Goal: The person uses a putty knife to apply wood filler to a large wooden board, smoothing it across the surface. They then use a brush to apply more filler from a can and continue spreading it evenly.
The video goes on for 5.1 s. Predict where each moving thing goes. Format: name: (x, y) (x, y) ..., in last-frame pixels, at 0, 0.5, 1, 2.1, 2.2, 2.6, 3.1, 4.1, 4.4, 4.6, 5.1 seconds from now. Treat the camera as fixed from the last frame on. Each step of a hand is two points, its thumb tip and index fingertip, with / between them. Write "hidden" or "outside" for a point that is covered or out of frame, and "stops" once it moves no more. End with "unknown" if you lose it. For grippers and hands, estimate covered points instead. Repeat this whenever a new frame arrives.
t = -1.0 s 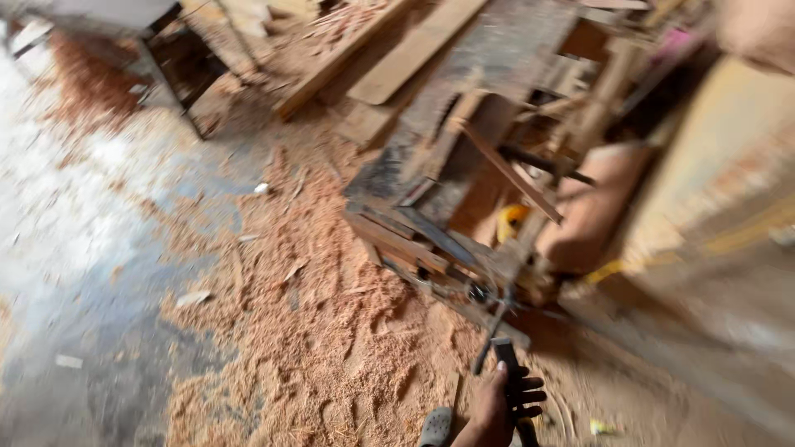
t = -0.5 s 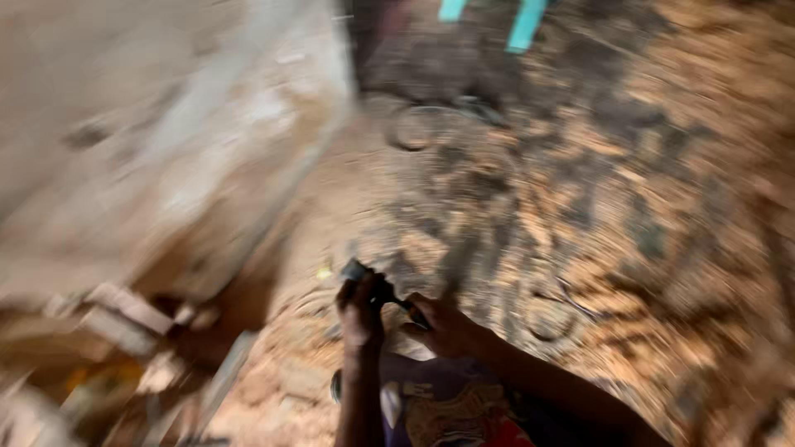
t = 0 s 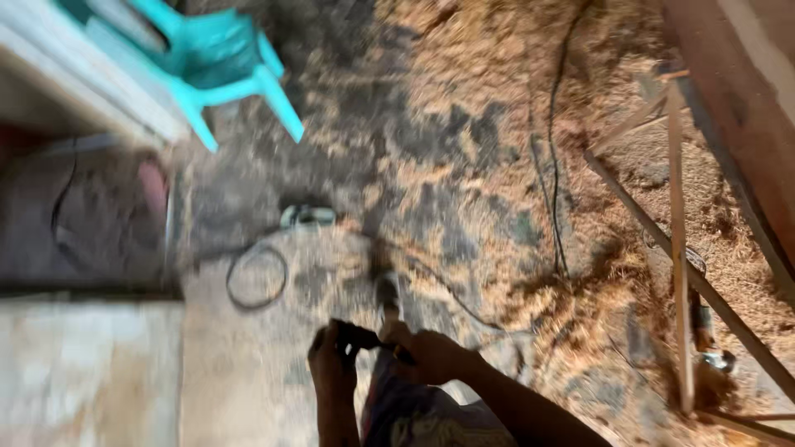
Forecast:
wide chisel with yellow and black handle: (375, 343) (438, 118) outside outside outside outside outside outside outside outside outside
left hand: (332, 320)/(348, 324) (418, 86)/(419, 104) outside outside outside outside outside outside outside outside outside
right hand: (397, 365)/(394, 336) (444, 130)/(447, 129) outside outside outside outside outside outside outside outside outside

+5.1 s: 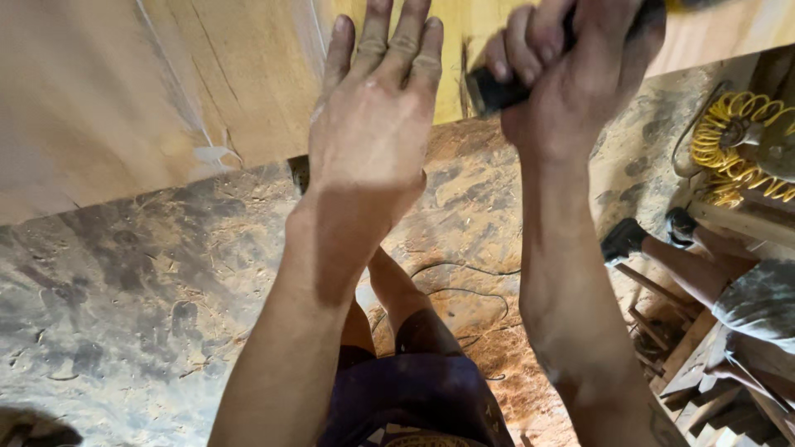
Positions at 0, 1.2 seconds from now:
wide chisel with yellow and black handle: (596, 37) (493, 264)
left hand: (380, 128)/(428, 19) (451, 202)/(452, 220)
right hand: outside/(575, 39) (532, 409)/(511, 289)

